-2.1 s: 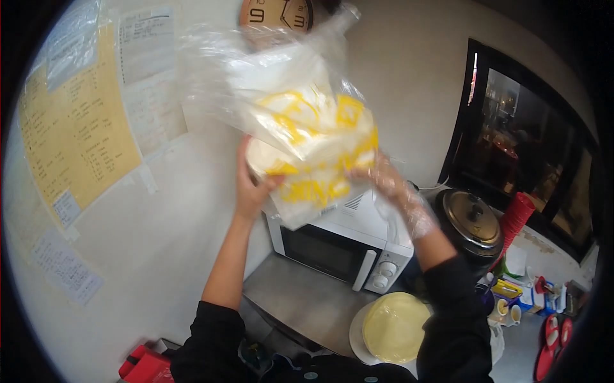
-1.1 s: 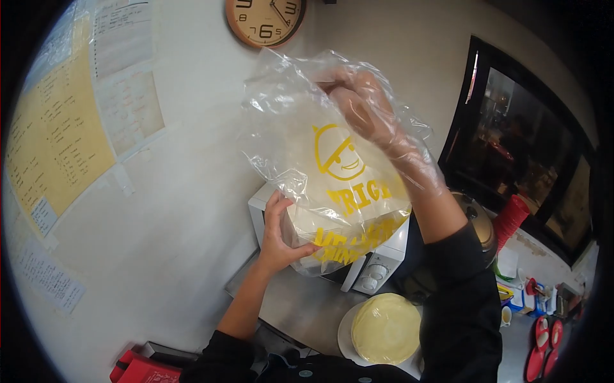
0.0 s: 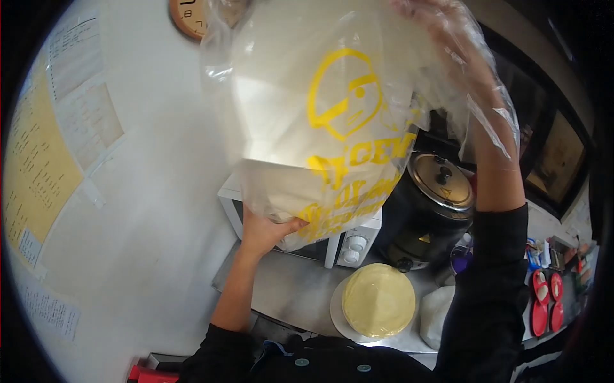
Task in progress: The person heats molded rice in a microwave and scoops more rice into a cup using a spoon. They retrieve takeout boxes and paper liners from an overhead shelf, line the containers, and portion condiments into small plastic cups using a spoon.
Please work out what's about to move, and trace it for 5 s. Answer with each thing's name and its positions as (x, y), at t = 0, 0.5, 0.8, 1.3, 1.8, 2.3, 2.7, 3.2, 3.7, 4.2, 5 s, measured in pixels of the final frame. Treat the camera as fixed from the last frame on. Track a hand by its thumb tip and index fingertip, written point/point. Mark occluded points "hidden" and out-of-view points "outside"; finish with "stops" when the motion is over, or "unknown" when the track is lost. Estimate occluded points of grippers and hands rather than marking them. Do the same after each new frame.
yellow-printed plastic bag of meal boxes: (321, 148) (336, 178) (342, 167) (320, 173) (346, 183) (391, 48) hidden hidden hidden hidden hidden
large white takeout box: (312, 72) (359, 76) (544, 103) (529, 302) (521, 303) stops
green-printed plastic bag of boxes: hidden hidden hidden hidden hidden hidden hidden hidden hidden outside (349, 231)
left hand: (303, 224)/(271, 178) (277, 156)/(273, 144) (287, 146)/(286, 139) (270, 128)/(272, 125) (314, 129)/(304, 122) (343, 194)/(273, 79) unknown
right hand: (387, 10)/(378, 1) (442, 25)/(436, 15) (548, 114)/(551, 108) (528, 327)/(525, 332) (457, 279)/(454, 245) (452, 148)/(411, 123) outside (411, 92)/(417, 75) (442, 166)/(447, 143) (479, 198)/(480, 175) (457, 211)/(453, 198)

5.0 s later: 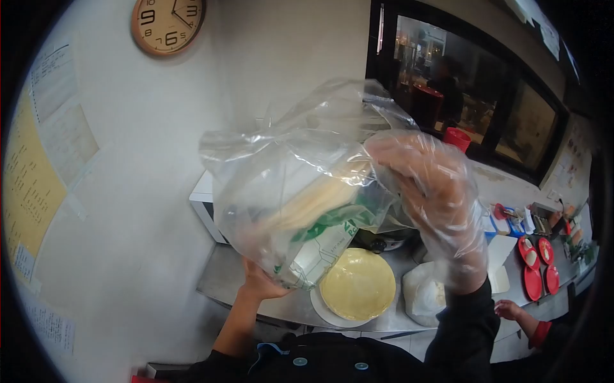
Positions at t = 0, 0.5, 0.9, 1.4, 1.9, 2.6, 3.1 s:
large white takeout box: (499, 263) (499, 263) (499, 263) (499, 263) (499, 263) (499, 263) (525, 262)
green-printed plastic bag of boxes: (302, 211) (303, 202) (197, 77) hidden hidden hidden hidden
small white takeout box: (321, 187) (323, 140) (550, 52) (466, 174) (506, 293) (494, 335) (530, 300)
left hand: (297, 283)/(271, 240) (301, 272)/(245, 220) (189, 176)/(137, 154) unknown
right hand: (387, 169)/(378, 158) (398, 154)/(386, 127) (560, 116)/(561, 116) (492, 223)/(496, 215) (524, 326)/(524, 323) (526, 357)/(529, 356) (523, 318)/(520, 321)

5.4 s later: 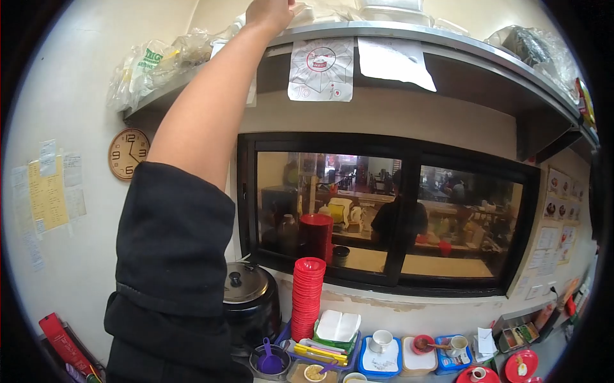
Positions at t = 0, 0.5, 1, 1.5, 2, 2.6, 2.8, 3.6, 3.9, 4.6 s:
stack of white paper liners: hidden hidden (301, 14) (264, 23) outside outside outside outside outside outside

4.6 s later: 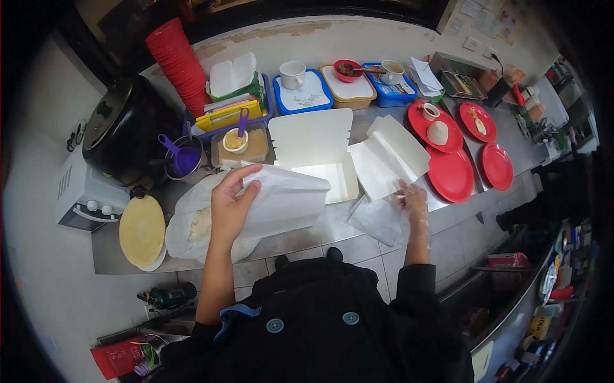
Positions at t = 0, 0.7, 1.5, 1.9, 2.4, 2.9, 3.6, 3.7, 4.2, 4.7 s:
translucent white paper liner: (280, 199) (286, 183) (306, 201) (316, 210) (308, 205) (303, 217) (308, 197) (313, 199) (315, 201) (331, 211)
translucent white paper liner: (376, 220) (392, 243) (323, 215) (325, 204) (313, 209) (321, 209) (317, 189) (321, 192) (323, 197) (337, 215)
left hand: (260, 186)/(260, 167) (263, 183)/(265, 165) (303, 199)/(298, 161) (309, 215)/(306, 184) (298, 203)/(276, 163) (295, 208)/(295, 204) (295, 193)/(291, 193) (297, 194)/(291, 194) (296, 193)/(290, 196) (318, 199)/(319, 168)
right hand: (401, 180)/(401, 188) (414, 236)/(416, 231) (310, 214)/(313, 195) (335, 201)/(332, 183) (328, 211)/(330, 191) (341, 187)/(344, 180) (341, 187)/(337, 169) (338, 184)/(337, 173) (366, 165)/(355, 159) (331, 192)/(334, 189)

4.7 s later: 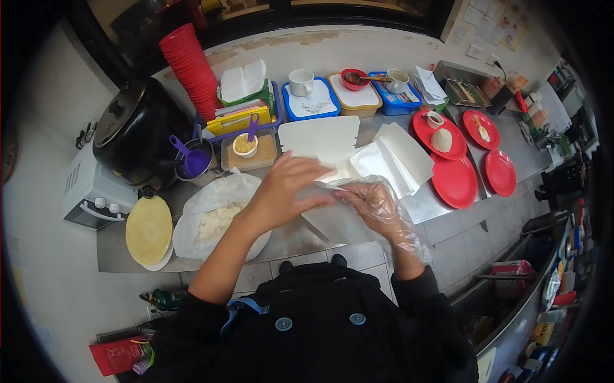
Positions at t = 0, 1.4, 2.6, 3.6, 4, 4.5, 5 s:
small white takeout box: (395, 160) (395, 160) (395, 160) (407, 177) (405, 179) (408, 178) (413, 175)
stack of white paper liners: (386, 165) (400, 141) (337, 170) stops
translucent white paper liner: (338, 213) (460, 203) (456, 140) (425, 177) (419, 181) (419, 182) (432, 183)
translucent white paper liner: (343, 216) (448, 215) (428, 155) hidden hidden hidden hidden
left hand: (326, 200)/(327, 170) (383, 126)/(394, 120) (393, 138)/(398, 133) (377, 185)/(383, 172) (371, 188)/(374, 180) (376, 178)/(375, 176) (374, 186)/(384, 183)
right hand: (338, 193)/(341, 192) (439, 227)/(436, 223) (430, 185)/(433, 181) (411, 204)/(413, 194) (410, 202)/(409, 201) (411, 203)/(409, 201) (385, 191)/(384, 187)

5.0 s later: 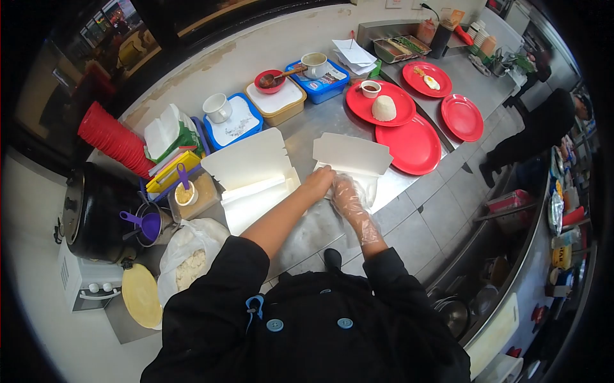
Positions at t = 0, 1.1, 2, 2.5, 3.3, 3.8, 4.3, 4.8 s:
large white takeout box: (253, 179) (253, 179) (253, 179) (248, 177) (245, 177) (240, 191) stops
small white takeout box: (350, 168) (329, 186) (329, 186) (329, 186) (329, 186) (361, 183) (336, 179) (336, 179)
stack of white paper liners: (255, 201) (258, 211) (236, 212) (236, 212) (236, 212) (242, 208) (203, 190) (30, 262)
translucent white paper liner: (355, 187) (278, 232) (278, 232) (278, 232) (278, 232) (278, 232) (278, 232) hidden
translucent white paper liner: hidden hidden (307, 243) (320, 242) (280, 248) stops
left hand: (322, 185)/(332, 178) (250, 195)/(251, 189) (295, 240)/(281, 180) (254, 225)/(260, 218) (258, 223)/(264, 215) (252, 199)/(251, 187) (224, 184)/(227, 173) (80, 208)/(74, 180)
right hand: (335, 187)/(333, 182) (335, 215)/(337, 205) (335, 239)/(335, 236) (329, 212)/(328, 209) (310, 211)/(305, 196) (364, 215)/(361, 202) (291, 194)/(301, 158) (155, 162)/(154, 137)

